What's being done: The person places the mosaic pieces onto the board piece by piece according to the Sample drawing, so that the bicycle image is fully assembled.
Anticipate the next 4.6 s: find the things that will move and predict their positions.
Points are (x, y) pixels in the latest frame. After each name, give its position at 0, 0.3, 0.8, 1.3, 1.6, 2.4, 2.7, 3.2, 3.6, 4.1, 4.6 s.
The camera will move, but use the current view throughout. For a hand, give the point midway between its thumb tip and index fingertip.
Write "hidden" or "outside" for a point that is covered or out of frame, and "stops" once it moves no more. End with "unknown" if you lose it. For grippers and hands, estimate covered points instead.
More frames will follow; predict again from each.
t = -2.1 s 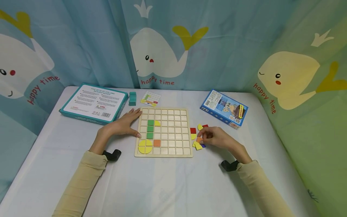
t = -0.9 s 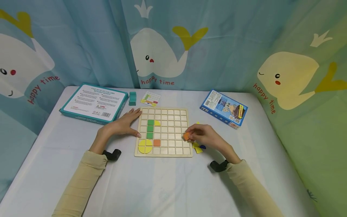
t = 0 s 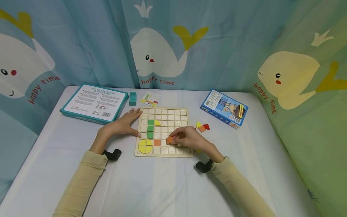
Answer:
orange square tile: (202, 128) (202, 128) (202, 128) (202, 128) (202, 128) (202, 128) (202, 129) (202, 128) (201, 129) (200, 128) (194, 130)
right hand: (178, 140) (174, 142) (172, 143) (180, 141) (194, 142) (208, 139) (210, 131) (208, 129) (208, 130) (206, 130) (201, 131)

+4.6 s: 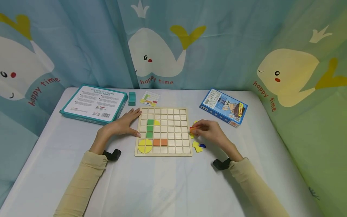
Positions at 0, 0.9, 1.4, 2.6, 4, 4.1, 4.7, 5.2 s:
orange square tile: (194, 130) (177, 137) (172, 141) stops
red quarter-circle tile: (205, 126) (205, 126) (205, 126) hidden (205, 125) (205, 125) (203, 122) (196, 124)
right hand: (200, 130) (186, 137) (179, 143) (192, 137) (213, 126) (212, 126) (209, 124) (203, 122)

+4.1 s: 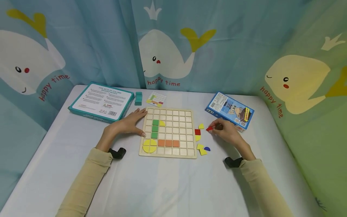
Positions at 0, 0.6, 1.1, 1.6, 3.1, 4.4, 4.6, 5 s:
red quarter-circle tile: (210, 128) (208, 125) (201, 127) (195, 130) (183, 138) stops
right hand: (217, 129) (214, 127) (209, 125) (201, 129) (189, 137) (204, 132) stops

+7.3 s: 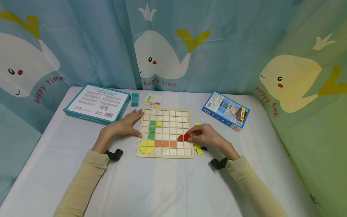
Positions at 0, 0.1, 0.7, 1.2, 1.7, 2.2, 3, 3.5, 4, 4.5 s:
yellow quarter-circle tile: (195, 138) (195, 138) (195, 138) (195, 139) (195, 140) (196, 141) (187, 142) (182, 144) stops
right hand: (194, 138) (194, 138) (199, 137) (202, 139) (201, 141) (204, 139) (195, 143) (190, 144) stops

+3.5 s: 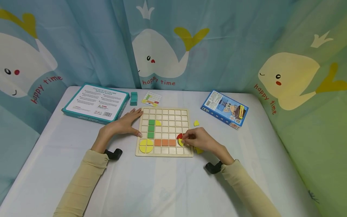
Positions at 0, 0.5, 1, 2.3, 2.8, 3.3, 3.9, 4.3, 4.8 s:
yellow quarter-circle tile: hidden hidden hidden (196, 146) (196, 145) (195, 143) (188, 142) stops
right hand: (189, 142) (190, 142) (188, 142) (203, 146) (202, 146) (200, 145) (195, 142) stops

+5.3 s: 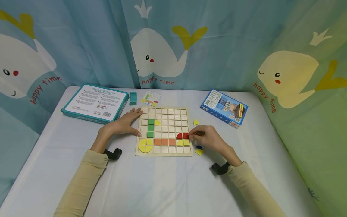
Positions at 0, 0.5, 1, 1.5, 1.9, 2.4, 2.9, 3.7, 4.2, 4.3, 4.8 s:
yellow quarter-circle tile: (196, 122) (196, 122) (196, 121) (196, 121) (196, 124) (196, 129) (191, 136) (180, 147) stops
right hand: (197, 137) (205, 125) (204, 122) (203, 122) (204, 123) (204, 127) (198, 134) (187, 146) (186, 148) stops

